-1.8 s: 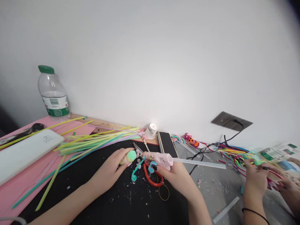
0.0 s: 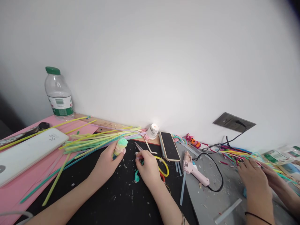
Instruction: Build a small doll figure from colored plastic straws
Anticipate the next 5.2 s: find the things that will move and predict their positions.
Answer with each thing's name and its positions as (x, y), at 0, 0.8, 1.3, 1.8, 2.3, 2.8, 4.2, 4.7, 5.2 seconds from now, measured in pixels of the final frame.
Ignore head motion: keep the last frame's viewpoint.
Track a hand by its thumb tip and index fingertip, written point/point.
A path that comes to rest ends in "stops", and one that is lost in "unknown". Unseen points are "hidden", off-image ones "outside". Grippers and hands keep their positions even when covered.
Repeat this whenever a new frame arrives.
pastel pipe-cleaner doll figure: (120, 147) (124, 151) (121, 154) (122, 156) (120, 153) (120, 153) (128, 162) stops
larger lilac pipe-cleaner piece: hidden (139, 152) (139, 150) (135, 154) (140, 152) (170, 147) (134, 155) (134, 154) (134, 153)
left hand: (125, 149)/(125, 144) (129, 153)/(130, 144) (130, 154)/(128, 151) (134, 158)/(131, 153) (131, 154)/(128, 150) (129, 153)/(127, 152) (136, 165)/(135, 164) (137, 164)/(135, 163) (137, 163)/(137, 161)
right hand: (140, 159)/(137, 158) (143, 152)/(142, 150) (143, 152)/(142, 152) (139, 154)/(137, 154) (144, 152)/(142, 152) (169, 149)/(168, 150) (138, 157)/(137, 154) (145, 154)/(139, 150) (140, 162)/(132, 152)

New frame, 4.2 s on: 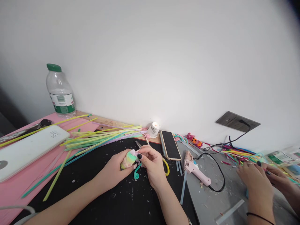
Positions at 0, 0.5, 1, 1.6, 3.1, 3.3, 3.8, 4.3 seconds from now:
pastel pipe-cleaner doll figure: (128, 160) (128, 159) (128, 159) (128, 158) (128, 158) (127, 155) (122, 156) (123, 158)
pink hot glue gun: (194, 169) (194, 169) (194, 169) (194, 169) (194, 169) (194, 169) (194, 169) (190, 164)
larger lilac pipe-cleaner piece: (135, 153) (135, 152) (134, 151) (133, 150) (134, 150) (133, 148) (127, 140) (128, 142)
left hand: (137, 163)/(135, 162) (137, 162)/(135, 161) (137, 161)/(137, 159) (135, 162)/(135, 159) (136, 160)/(135, 158) (136, 157)/(135, 154) (130, 147)/(130, 146) (131, 148)/(130, 142)
right hand: (138, 155)/(138, 153) (145, 152)/(140, 148) (141, 161)/(132, 150) (137, 164)/(132, 151) (136, 165)/(138, 144) (145, 159)/(147, 142) (172, 145)/(168, 148) (189, 148)/(189, 151)

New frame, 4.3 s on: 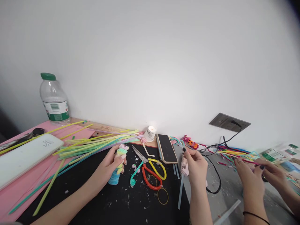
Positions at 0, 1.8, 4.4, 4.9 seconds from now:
pastel pipe-cleaner doll figure: (118, 164) (119, 166) stops
pink hot glue gun: (185, 166) (193, 155) (183, 155) (187, 169)
larger lilac pipe-cleaner piece: (124, 148) (126, 150) stops
right hand: (184, 150)/(185, 154) (190, 163)/(194, 158) (182, 159)/(180, 159) (200, 180)/(190, 167)

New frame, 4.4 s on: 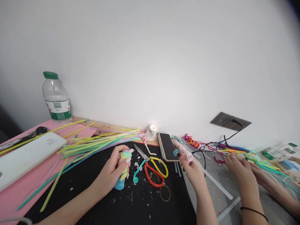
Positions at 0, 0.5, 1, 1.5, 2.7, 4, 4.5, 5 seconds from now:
pastel pipe-cleaner doll figure: (123, 167) (122, 166) (120, 162) (121, 164) (124, 165) (127, 166) (127, 166) hidden
pink hot glue gun: (185, 154) (189, 167) (192, 170) stops
larger lilac pipe-cleaner piece: (130, 151) (129, 150) (125, 147) (127, 149) (130, 151) (132, 154) (132, 154) hidden
small lilac pipe-cleaner piece: (136, 164) (136, 164) (136, 164) (140, 150) (143, 150) stops
left hand: (130, 156)/(129, 150) (128, 155)/(128, 150) (125, 151)/(125, 146) (126, 153)/(127, 147) (130, 156)/(129, 146) (131, 160)/(132, 148) (131, 160)/(132, 151) unknown
right hand: (183, 157)/(182, 157) (202, 177)/(191, 165) (149, 160)/(143, 159) (139, 154)/(137, 149) (143, 150)/(144, 148) (231, 163)/(238, 165) (141, 152)/(141, 153) (140, 154)/(142, 154)

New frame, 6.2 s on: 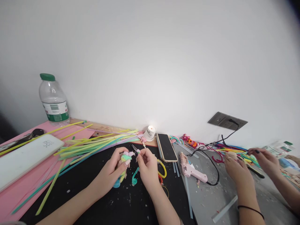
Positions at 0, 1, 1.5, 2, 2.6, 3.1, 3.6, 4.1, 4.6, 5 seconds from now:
right hand: (138, 155)/(137, 158) (137, 157)/(139, 162) (137, 158)/(139, 164) (137, 157)/(138, 163) stops

